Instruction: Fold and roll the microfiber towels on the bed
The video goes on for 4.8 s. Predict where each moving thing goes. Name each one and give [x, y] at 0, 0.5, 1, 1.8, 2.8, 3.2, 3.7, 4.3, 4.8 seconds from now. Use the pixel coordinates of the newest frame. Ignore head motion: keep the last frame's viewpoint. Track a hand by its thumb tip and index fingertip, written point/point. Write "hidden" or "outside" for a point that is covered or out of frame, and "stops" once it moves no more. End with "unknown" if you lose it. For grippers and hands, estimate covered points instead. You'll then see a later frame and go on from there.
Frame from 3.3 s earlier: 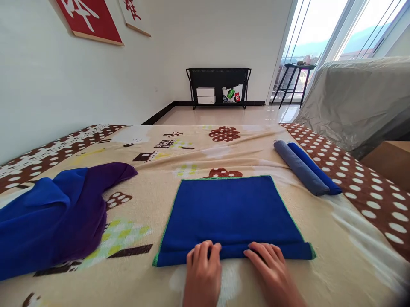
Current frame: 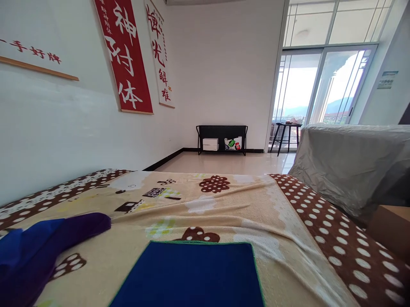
blue towel with green trim: [195, 277] outside outside outside outside outside outside outside outside

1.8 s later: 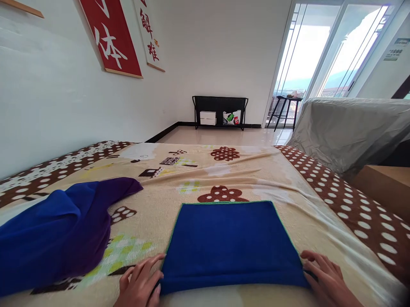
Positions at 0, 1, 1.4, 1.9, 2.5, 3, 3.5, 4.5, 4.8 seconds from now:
blue towel with green trim: [231, 246] [231, 240] [230, 240] [229, 240] [228, 236] [229, 247] [229, 246] stops
left hand: [158, 282]/[166, 272] [217, 281]/[219, 254] [210, 279]/[215, 255] [179, 267]/[187, 244] [164, 274]/[178, 263] [164, 276]/[174, 264] [198, 278]/[200, 253] [186, 259]/[190, 239] [222, 250]/[226, 232]
right hand: [307, 275]/[303, 269] [258, 281]/[253, 252] [270, 275]/[261, 253] [284, 269]/[279, 243] [297, 268]/[285, 257] [300, 268]/[289, 259] [277, 270]/[274, 244] [284, 253]/[278, 234] [246, 247]/[240, 229]

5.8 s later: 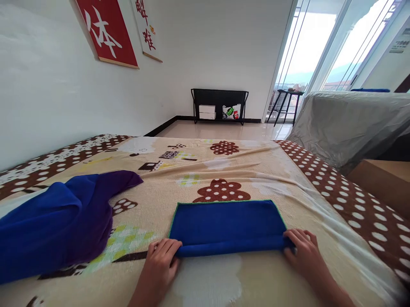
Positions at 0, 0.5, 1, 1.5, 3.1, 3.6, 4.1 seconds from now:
blue towel with green trim: [229, 228] [225, 252] [227, 249] [226, 249] [227, 251] [224, 247] [225, 246]
left hand: [169, 256]/[182, 248] [187, 263]/[199, 246] [165, 267]/[169, 245] [181, 261]/[184, 238] [163, 268]/[178, 254] [212, 271]/[226, 249] [160, 269]/[180, 247]
right hand: [291, 246]/[283, 240] [278, 255]/[266, 245] [287, 272]/[286, 247] [277, 257]/[276, 236] [297, 264]/[286, 252] [253, 267]/[237, 246] [291, 254]/[278, 238]

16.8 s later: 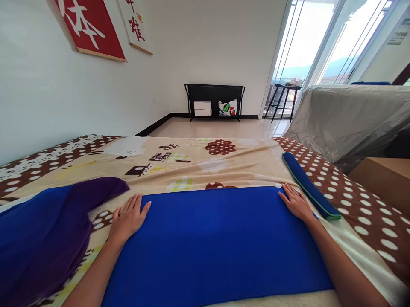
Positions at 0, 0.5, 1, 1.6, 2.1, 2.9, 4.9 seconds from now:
right hand: [281, 194]/[282, 185] [331, 264]/[325, 240] [256, 267]/[248, 242] [243, 268]/[232, 243] [316, 272]/[308, 242] [278, 198]/[275, 187] [310, 261]/[300, 237]

